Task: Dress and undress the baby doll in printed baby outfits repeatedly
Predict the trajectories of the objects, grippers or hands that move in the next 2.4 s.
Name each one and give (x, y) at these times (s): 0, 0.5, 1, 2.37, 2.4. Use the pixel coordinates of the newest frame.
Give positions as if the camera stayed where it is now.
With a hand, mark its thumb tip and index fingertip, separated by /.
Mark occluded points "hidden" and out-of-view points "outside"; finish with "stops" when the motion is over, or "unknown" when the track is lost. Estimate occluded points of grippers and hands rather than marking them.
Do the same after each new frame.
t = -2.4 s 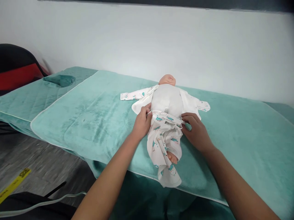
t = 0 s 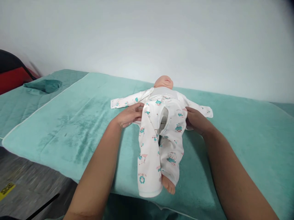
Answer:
left hand: (147, 116)/(149, 110) (150, 111)/(149, 108) (150, 104)/(150, 102) (154, 90)/(153, 94) (154, 90)/(153, 94)
right hand: (179, 114)/(181, 117) (176, 116)/(177, 116) (178, 110)/(179, 112) (173, 93)/(173, 97) (173, 93)/(172, 97)

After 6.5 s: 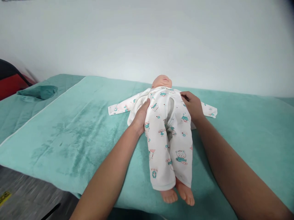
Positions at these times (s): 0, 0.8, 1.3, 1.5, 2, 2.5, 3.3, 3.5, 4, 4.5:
white printed baby pants: (169, 131) (168, 133) (168, 135) (167, 137) (169, 141) (168, 159) (168, 167) (169, 186) (166, 180) (166, 180)
right hand: (180, 98)/(178, 98) (165, 86)/(168, 90) (180, 126)/(179, 114) (179, 140)/(176, 130) (191, 141)/(186, 142) (193, 198)/(190, 183) (202, 218)/(200, 219) (213, 218)/(210, 219) (192, 140)/(186, 136) (186, 145)/(183, 145)

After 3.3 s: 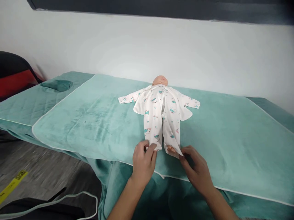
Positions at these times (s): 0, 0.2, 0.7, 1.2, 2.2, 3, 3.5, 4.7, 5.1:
left hand: (153, 149)/(156, 145) (153, 153)/(154, 148) (144, 116)/(146, 114) (151, 116)/(151, 113) (147, 114)/(147, 112) (135, 111)/(132, 110) (134, 111)/(134, 110) (134, 110)/(134, 111) (140, 112)/(141, 112)
right hand: (182, 155)/(180, 156) (187, 154)/(186, 156) (179, 120)/(176, 118) (175, 122)/(173, 122) (177, 122)/(173, 124) (188, 113)/(191, 114) (172, 103)/(171, 101) (149, 90)/(148, 88) (147, 95)/(144, 92)

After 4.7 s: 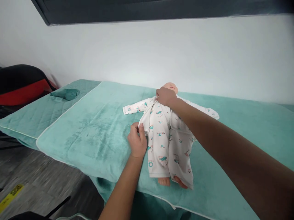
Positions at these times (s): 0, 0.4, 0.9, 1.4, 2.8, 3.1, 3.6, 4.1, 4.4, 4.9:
white printed baby shirt: (151, 110) (154, 111) (165, 111) (166, 114) (169, 118) (171, 118) stops
left hand: (141, 125)/(141, 126) (147, 128)/(148, 127) (167, 130)/(171, 129) (175, 132)/(178, 131) (168, 93)/(170, 96) (169, 93)/(170, 95) (170, 91)/(172, 92) (169, 92)/(173, 92) (175, 91)/(172, 90) (171, 93)/(169, 89)
right hand: (157, 99)/(156, 96) (155, 105)/(151, 101) (174, 93)/(167, 93) (163, 98)/(163, 94) (171, 96)/(177, 99) (176, 93)/(175, 95) (173, 94)/(172, 94) (172, 95)/(172, 94) (173, 98)/(171, 95) (169, 99)/(171, 93)

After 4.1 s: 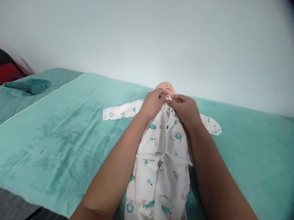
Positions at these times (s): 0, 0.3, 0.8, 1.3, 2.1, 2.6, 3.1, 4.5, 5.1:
left hand: (165, 97)/(170, 98) (172, 98)/(169, 95) (167, 99)/(165, 93) (167, 100)/(163, 95) (157, 106)/(163, 104) (163, 118)/(163, 118) (167, 114)/(165, 116) (168, 114)/(165, 115) (165, 118)/(163, 110)
right hand: (168, 102)/(168, 100) (169, 106)/(167, 102) (163, 108)/(167, 99) (161, 109)/(167, 98) (164, 116)/(170, 115) (172, 120)/(171, 120) (172, 116)/(170, 115) (166, 119)/(166, 115) (166, 122)/(166, 114)

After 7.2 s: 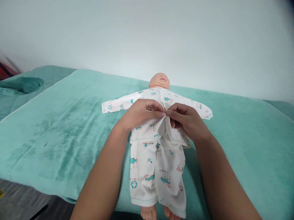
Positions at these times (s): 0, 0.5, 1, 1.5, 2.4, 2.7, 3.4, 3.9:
left hand: (166, 114)/(165, 114) (166, 115)/(163, 114) (162, 117)/(163, 112) (159, 118)/(160, 113) (154, 107)/(165, 107) (160, 110)/(160, 109) (150, 105)/(157, 104) (113, 112)/(112, 102)
right hand: (165, 111)/(169, 117) (164, 119)/(165, 114) (161, 122)/(166, 115) (160, 121)/(166, 114) (164, 114)/(172, 123) (165, 138)/(176, 137) (168, 132)/(170, 137) (189, 117)/(192, 107)

